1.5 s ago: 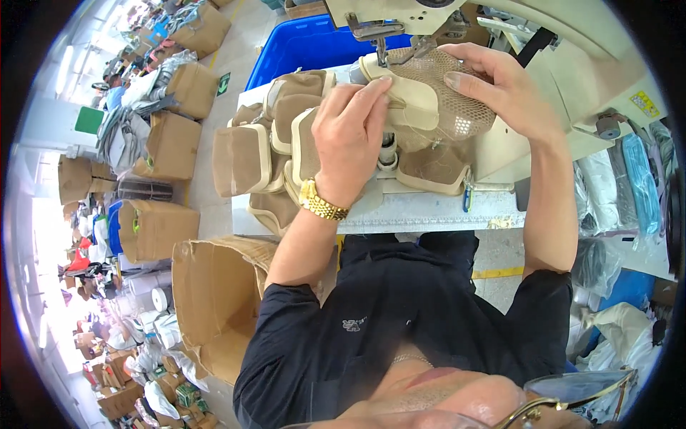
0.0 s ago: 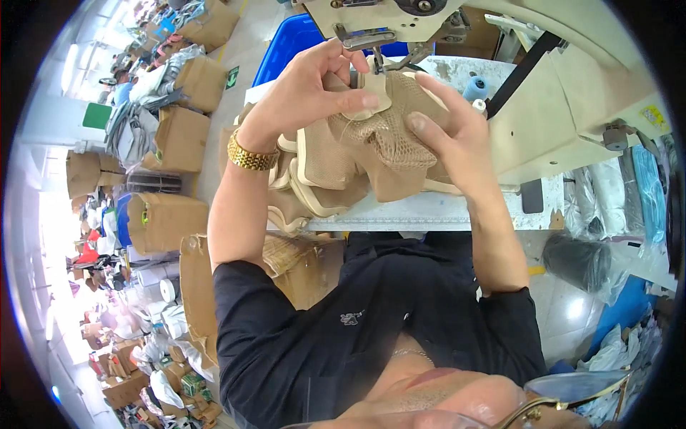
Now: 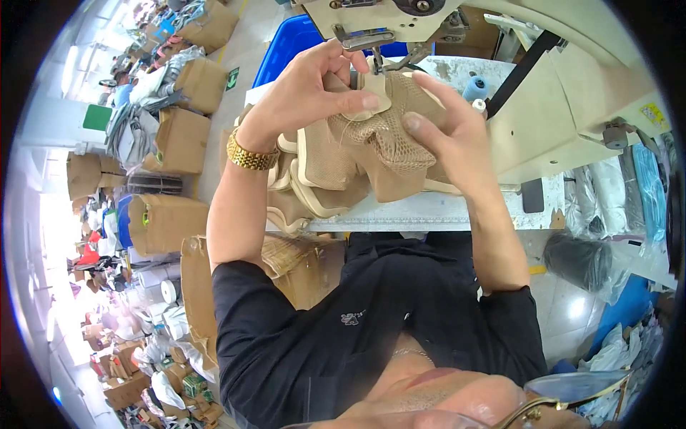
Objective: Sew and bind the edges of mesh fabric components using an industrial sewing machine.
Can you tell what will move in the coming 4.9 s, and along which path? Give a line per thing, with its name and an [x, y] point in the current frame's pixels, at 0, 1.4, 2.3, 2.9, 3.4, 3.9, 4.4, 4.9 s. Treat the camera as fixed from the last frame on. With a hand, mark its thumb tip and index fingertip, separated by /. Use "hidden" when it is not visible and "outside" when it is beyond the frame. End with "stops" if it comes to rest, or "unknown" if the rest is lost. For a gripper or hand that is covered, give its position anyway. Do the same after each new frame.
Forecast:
tan mesh pouch with cream trim: [392, 131] [379, 116] [363, 119] [374, 116] [379, 114] [380, 109] [389, 104] [390, 104]
left hand: [376, 103]/[358, 77] [369, 84]/[370, 50] [368, 77]/[355, 60] [369, 79]/[362, 64] [368, 81]/[354, 69] [367, 77]/[354, 69] [369, 70]/[358, 63] [370, 65]/[358, 62]
right hand: [404, 124]/[413, 80] [394, 97]/[403, 70] [375, 125]/[378, 101] [395, 109]/[396, 94] [398, 90]/[409, 76] [400, 85]/[408, 75] [406, 75]/[403, 63] [409, 74]/[405, 62]

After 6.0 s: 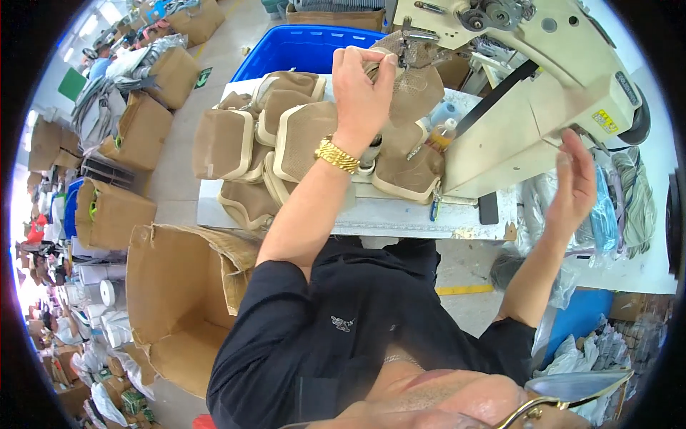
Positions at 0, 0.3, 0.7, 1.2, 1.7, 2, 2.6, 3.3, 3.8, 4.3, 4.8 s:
tan mesh pouch with cream trim: [407, 84] [396, 89] [402, 87] [402, 87] [375, 74] [373, 77] [364, 104] [357, 115] [366, 120] [390, 124] [380, 127]
left hand: [390, 59]/[375, 63] [384, 37]/[371, 41] [406, 37]/[403, 49] [399, 45]/[398, 51] [356, 38]/[350, 40] [375, 39]/[386, 26] [373, 56]/[346, 71] [382, 72]/[369, 73] [389, 80]/[384, 68] [384, 84]/[382, 65] [381, 85]/[384, 68]
right hand: [561, 154]/[569, 136] [642, 129]/[652, 126] [641, 116]/[636, 119] [569, 133]/[570, 110] [440, 75]/[432, 70] [429, 69]/[419, 65] [421, 66]/[417, 63] [412, 69]/[409, 72] [407, 69]/[403, 71] [408, 71]/[404, 72] [407, 84]/[400, 78]

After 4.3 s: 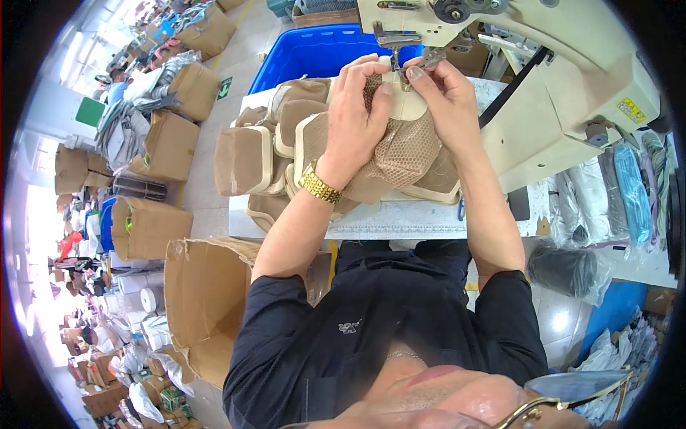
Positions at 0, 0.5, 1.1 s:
right hand: [410, 71]/[407, 71] [412, 84]/[405, 78] [417, 91]/[405, 82]

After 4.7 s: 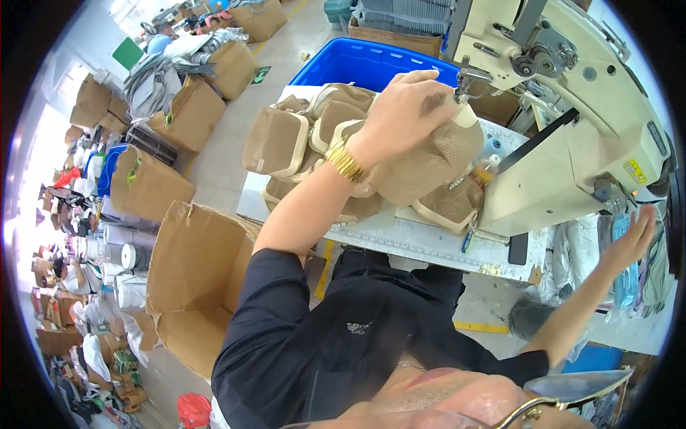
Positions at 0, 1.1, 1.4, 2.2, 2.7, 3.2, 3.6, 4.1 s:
tan mesh pouch with cream trim: [433, 150] [452, 132] [457, 134] [447, 133] [442, 132] [446, 131] [439, 126] [437, 124]
left hand: [457, 116]/[447, 89] [446, 144]/[451, 127] [447, 141]/[455, 126] [433, 132]/[446, 117] [432, 126]/[444, 114] [433, 131]/[450, 115] [423, 126]/[444, 114] [421, 116]/[443, 109]
right hand: [641, 213]/[643, 202] [465, 125]/[449, 108] [466, 126]/[452, 109] [460, 124]/[454, 106] [456, 124]/[454, 107] [461, 122]/[447, 109] [456, 123]/[448, 107] [450, 122]/[447, 106]

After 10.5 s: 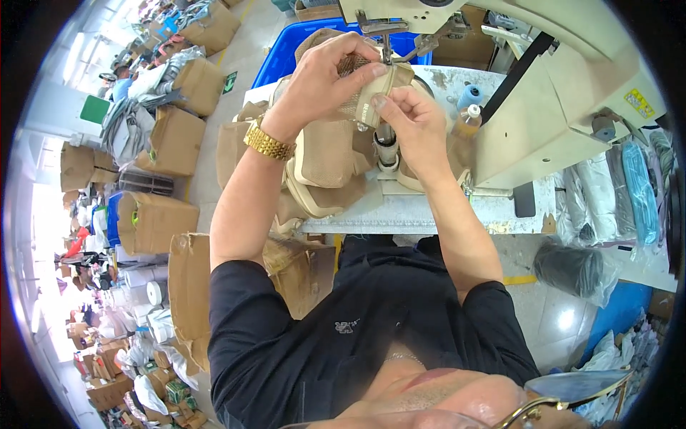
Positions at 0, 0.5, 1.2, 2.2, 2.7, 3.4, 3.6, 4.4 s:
tan mesh pouch with cream trim: [352, 99] [348, 97] [349, 123] [337, 99] [342, 103] [345, 108] [344, 106] [339, 113]
left hand: [380, 72]/[375, 61] [382, 74]/[374, 61] [381, 88]/[377, 61] [380, 113]/[379, 78] [380, 95]/[379, 60] [378, 79]/[376, 50] [378, 86]/[377, 51] [377, 74]/[370, 53]
right hand: [375, 100]/[377, 106] [376, 110]/[375, 100] [382, 125]/[380, 86] [393, 110]/[387, 83] [391, 100]/[384, 81] [391, 89]/[386, 82] [391, 87]/[386, 83] [381, 93]/[377, 91]

